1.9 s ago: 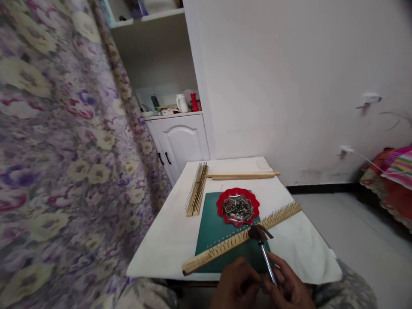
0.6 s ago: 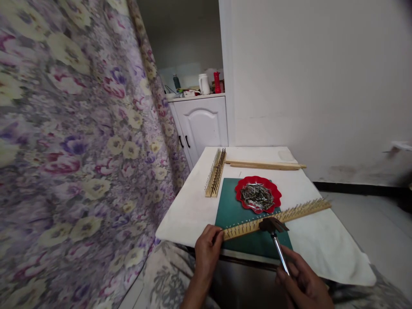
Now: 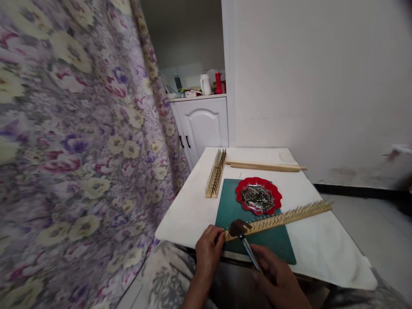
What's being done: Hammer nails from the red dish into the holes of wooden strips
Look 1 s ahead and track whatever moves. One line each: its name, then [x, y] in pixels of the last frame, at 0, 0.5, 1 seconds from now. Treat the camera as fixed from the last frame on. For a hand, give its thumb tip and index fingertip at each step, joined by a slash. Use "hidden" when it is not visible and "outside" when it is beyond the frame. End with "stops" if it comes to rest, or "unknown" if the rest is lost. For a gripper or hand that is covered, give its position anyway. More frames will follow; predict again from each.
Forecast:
claw hammer with metal shaft: [247, 247] [236, 244] [233, 244]
right hand: [253, 271]/[245, 249] [240, 263]/[232, 241] [239, 263]/[230, 242]

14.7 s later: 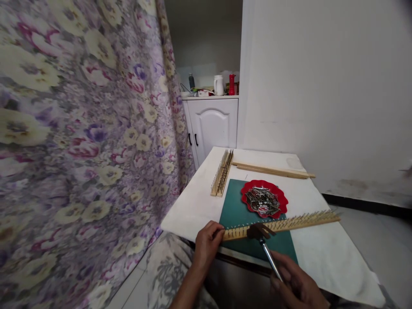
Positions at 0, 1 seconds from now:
claw hammer with metal shaft: [267, 252] [234, 242]
right hand: [270, 270]/[262, 252] [238, 262]/[231, 240]

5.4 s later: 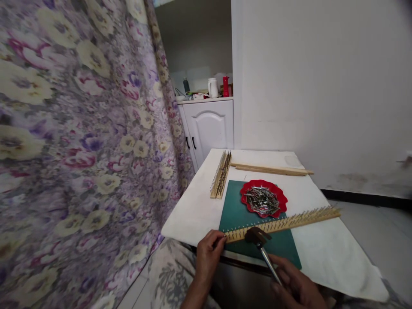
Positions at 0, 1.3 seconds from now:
claw hammer with metal shaft: [265, 256] [244, 249]
right hand: [274, 280]/[264, 259] [249, 272]/[240, 248]

